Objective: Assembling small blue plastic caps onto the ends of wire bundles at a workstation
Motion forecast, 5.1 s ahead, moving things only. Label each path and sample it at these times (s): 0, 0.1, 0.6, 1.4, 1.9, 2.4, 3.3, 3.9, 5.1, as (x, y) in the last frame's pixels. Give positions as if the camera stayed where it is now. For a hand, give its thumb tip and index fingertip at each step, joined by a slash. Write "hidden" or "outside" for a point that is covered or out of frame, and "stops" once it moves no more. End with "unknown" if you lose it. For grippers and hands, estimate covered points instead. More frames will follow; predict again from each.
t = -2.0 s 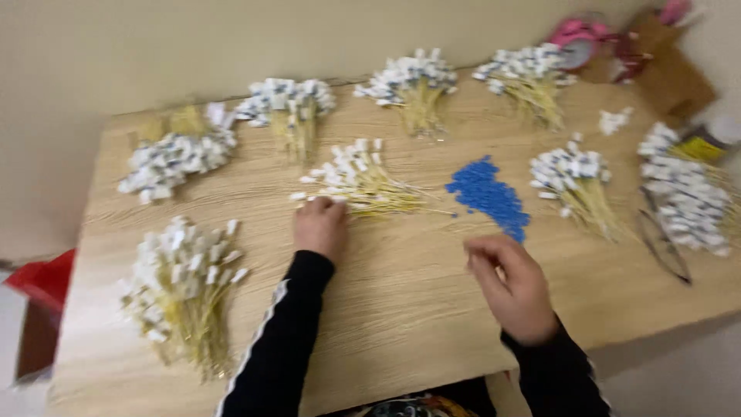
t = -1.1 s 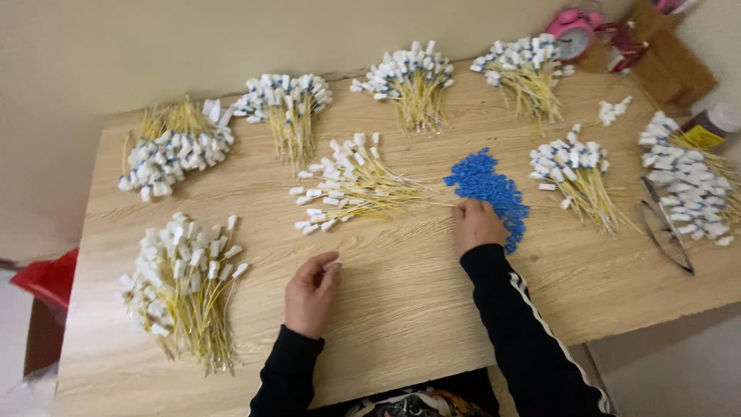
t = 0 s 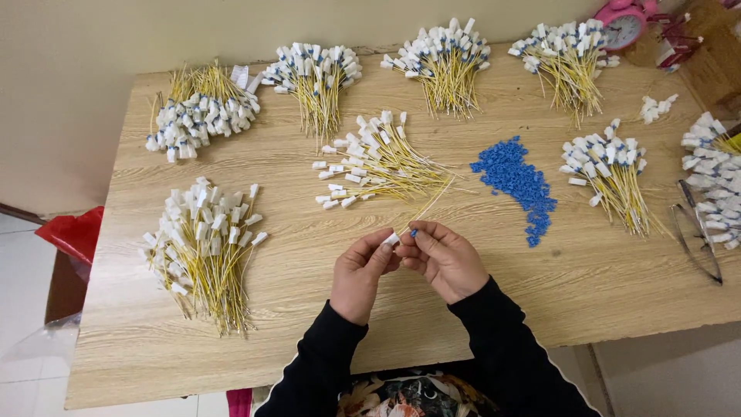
yellow wire with white connector: (419, 213) (420, 214) (420, 215) (414, 219) (421, 217) (413, 230) (400, 251) stops
yellow wire with white connector: hidden hidden hidden hidden hidden hidden (364, 188) (374, 192) (424, 220)
small blue plastic cap: (413, 233) (414, 232) (414, 234) (404, 235) (401, 237) (393, 246) (380, 261) stops
small blue plastic cap: hidden hidden hidden hidden hidden hidden hidden (433, 223) (403, 237)
left hand: (388, 245)/(390, 231) (388, 246)/(390, 231) (391, 248)/(393, 233) (395, 246)/(397, 232) (396, 246)/(397, 232) (380, 262)/(382, 243) (344, 200)/(340, 188) (346, 201)/(347, 191) (403, 246)/(402, 233)
right hand: (419, 234)/(411, 225) (420, 235)/(413, 226) (419, 237)/(413, 227) (409, 237)/(400, 227) (410, 251)/(402, 230) (493, 197)/(499, 193) (451, 221)/(449, 210) (437, 228)/(430, 215) (408, 251)/(401, 231)

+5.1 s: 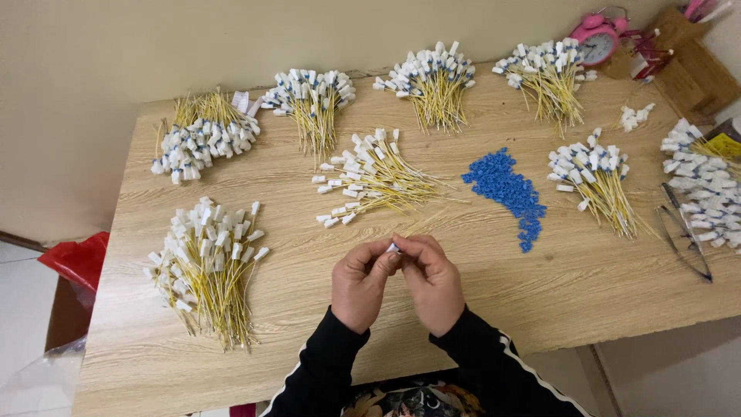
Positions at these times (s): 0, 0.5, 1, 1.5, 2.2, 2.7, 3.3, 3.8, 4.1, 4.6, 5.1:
yellow wire with white connector: (417, 228) (407, 236) (397, 257) stops
yellow wire with white connector: hidden hidden hidden (362, 215) (353, 211) (348, 213) (353, 211) (393, 202) (406, 199) (413, 202) (414, 212)
small blue plastic cap: (397, 246) (386, 249) (376, 267) stops
left hand: (397, 253)/(396, 241) (386, 255)/(382, 246) (348, 237)/(344, 224) (350, 231)/(347, 220) (335, 227)/(326, 210) (322, 230)/(315, 218) (330, 227)/(323, 215) (360, 223)/(369, 222) (384, 233)/(388, 221) (391, 237)/(393, 226) (388, 236)/(392, 227)
right hand: (402, 257)/(394, 238) (442, 226)/(441, 215) (481, 210)/(478, 199) (472, 203)/(476, 202) (485, 218)/(484, 210) (484, 214)/(488, 212) (450, 222)/(450, 212) (392, 226)/(391, 216) (390, 224)/(390, 214) (400, 229)/(398, 218) (401, 237)/(393, 227)

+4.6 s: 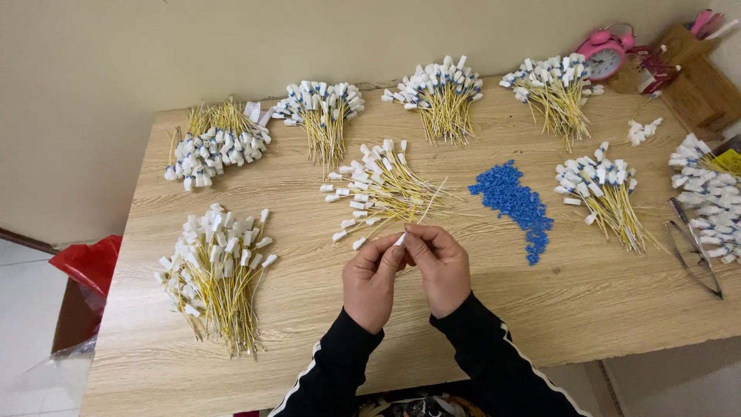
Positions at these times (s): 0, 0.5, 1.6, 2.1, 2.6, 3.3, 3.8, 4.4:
yellow wire with white connector: (421, 212) (423, 221) (392, 254) stops
yellow wire with white connector: hidden hidden (382, 227) (377, 223) (408, 235) (428, 226) (431, 227) (404, 253)
small blue plastic cap: (405, 234) (399, 239) (373, 269) (373, 269) hidden hidden hidden hidden
small blue plastic cap: hidden hidden hidden (446, 235) (432, 239) (408, 246) (405, 247) (385, 265)
left hand: (400, 247)/(402, 236) (396, 245)/(401, 236) (366, 245)/(352, 234) (357, 241)/(356, 237) (378, 245)/(383, 237) (407, 259)/(401, 243) (403, 257)/(399, 244) (354, 250)/(352, 235)
right hand: (408, 238)/(406, 228) (409, 246)/(402, 236) (494, 217)/(500, 219) (451, 235)/(443, 227) (428, 246)/(424, 241) (411, 247)/(409, 239) (414, 254)/(406, 241) (500, 214)/(491, 205)

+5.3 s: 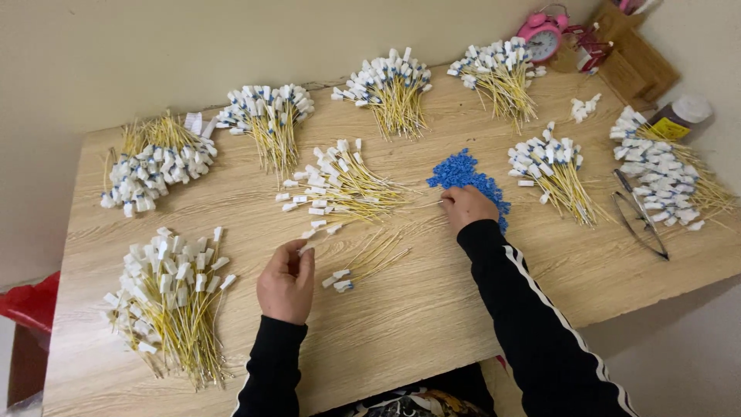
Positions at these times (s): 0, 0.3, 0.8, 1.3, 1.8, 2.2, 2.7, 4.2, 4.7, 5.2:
yellow wire with white connector: (331, 233) (341, 228) (336, 221) (347, 228) (370, 220) (375, 219) (379, 224) (370, 252) stops
yellow wire with white connector: hidden hidden hidden hidden hidden hidden hidden (337, 238) (357, 235) (368, 225)
small blue plastic cap: hidden hidden hidden (449, 196) (354, 243) (352, 247) (355, 249) (347, 262) hidden hidden
left hand: (307, 253)/(304, 244) (306, 247)/(307, 242) (313, 252)/(313, 239) (327, 255)/(323, 240) (338, 256)/(337, 242) (352, 260)/(344, 243) (349, 261)/(347, 251) (312, 262)/(305, 256) (339, 265)/(331, 254) (348, 263)/(346, 256)
right hand: (445, 200)/(445, 198) (443, 199)/(446, 200) (456, 193)/(457, 187) (450, 197)/(451, 192) (357, 245)/(358, 234) (354, 244)/(353, 235) (357, 257)/(352, 242) (446, 204)/(452, 203) (362, 248)/(362, 238) (357, 254)/(353, 243)

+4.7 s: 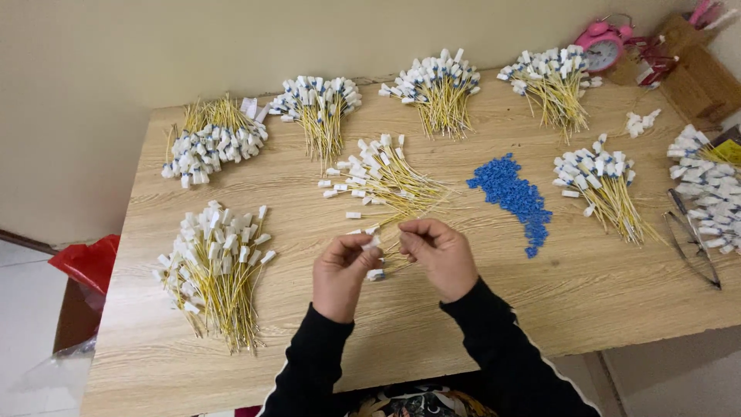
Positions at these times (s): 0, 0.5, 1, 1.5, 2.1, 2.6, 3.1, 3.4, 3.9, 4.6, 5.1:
yellow wire with white connector: (396, 226) (409, 216) (412, 213) (414, 210) (424, 229) (404, 239) (404, 239) (404, 239) (404, 239) hidden hidden
yellow wire with white connector: hidden (383, 223) (383, 223) (383, 223) (383, 223) (383, 223) (383, 221) (382, 221) (389, 223) (412, 203) (419, 211)
small blue plastic cap: hidden (395, 236) (399, 236) (398, 236) (399, 245) (386, 250) (386, 250) (386, 250) (386, 250) hidden hidden
small blue plastic cap: hidden hidden hidden hidden hidden hidden hidden hidden (426, 230) (405, 237) (406, 240)
left hand: (378, 251)/(371, 240) (387, 250)/(385, 243) (390, 248)/(388, 241) (392, 248)/(389, 240) (393, 253)/(389, 238) (363, 250)/(364, 241) (372, 239)/(367, 224) (360, 235)/(359, 226) (360, 241)/(360, 231) (393, 251)/(391, 232) (406, 256)/(403, 236)
right hand: (402, 237)/(403, 227) (398, 242)/(395, 230) (405, 242)/(398, 228) (402, 243)/(396, 229) (420, 257)/(416, 235) (490, 201)/(496, 201) (489, 195)/(499, 199) (494, 209)/(496, 210) (430, 230)/(428, 221) (408, 239)/(407, 232) (410, 238)/(405, 230)

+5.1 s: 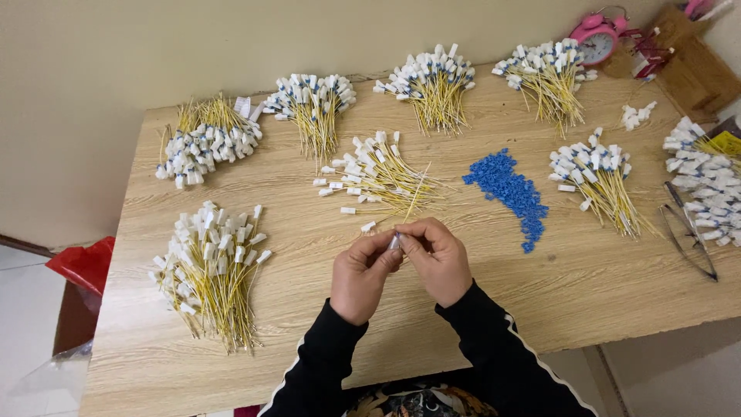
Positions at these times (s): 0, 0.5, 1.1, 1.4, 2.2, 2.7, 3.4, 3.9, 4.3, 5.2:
yellow wire with white connector: (411, 207) (410, 215) (396, 251) hidden hidden hidden hidden hidden hidden hidden
yellow wire with white connector: (394, 213) (394, 213) (394, 213) (394, 213) (410, 220) (415, 216) (396, 232) (386, 228) hidden hidden
yellow wire with white connector: (377, 210) (377, 210) (377, 210) (377, 210) (377, 210) (377, 210) (377, 210) (376, 211) (376, 225) (386, 231)
small blue plastic cap: (398, 236) (397, 240) (377, 265) hidden hidden hidden hidden hidden hidden hidden
small blue plastic cap: hidden hidden hidden hidden (400, 231) (397, 233) (375, 234) (362, 235) hidden hidden
left hand: (400, 253)/(397, 233) (395, 251)/(395, 234) (373, 277)/(375, 260) (371, 250)/(367, 238) (389, 241)/(387, 237) (396, 243)/(395, 232) (372, 254)/(368, 242) (351, 221)/(347, 207) (351, 236)/(349, 224) (357, 231)/(356, 225)
right hand: (402, 235)/(398, 227) (406, 246)/(394, 232) (492, 201)/(496, 197) (486, 194)/(492, 196) (405, 231)/(404, 224) (399, 236)/(393, 228) (478, 210)/(477, 205) (492, 196)/(500, 199) (493, 200)/(503, 204) (491, 199)/(495, 197)

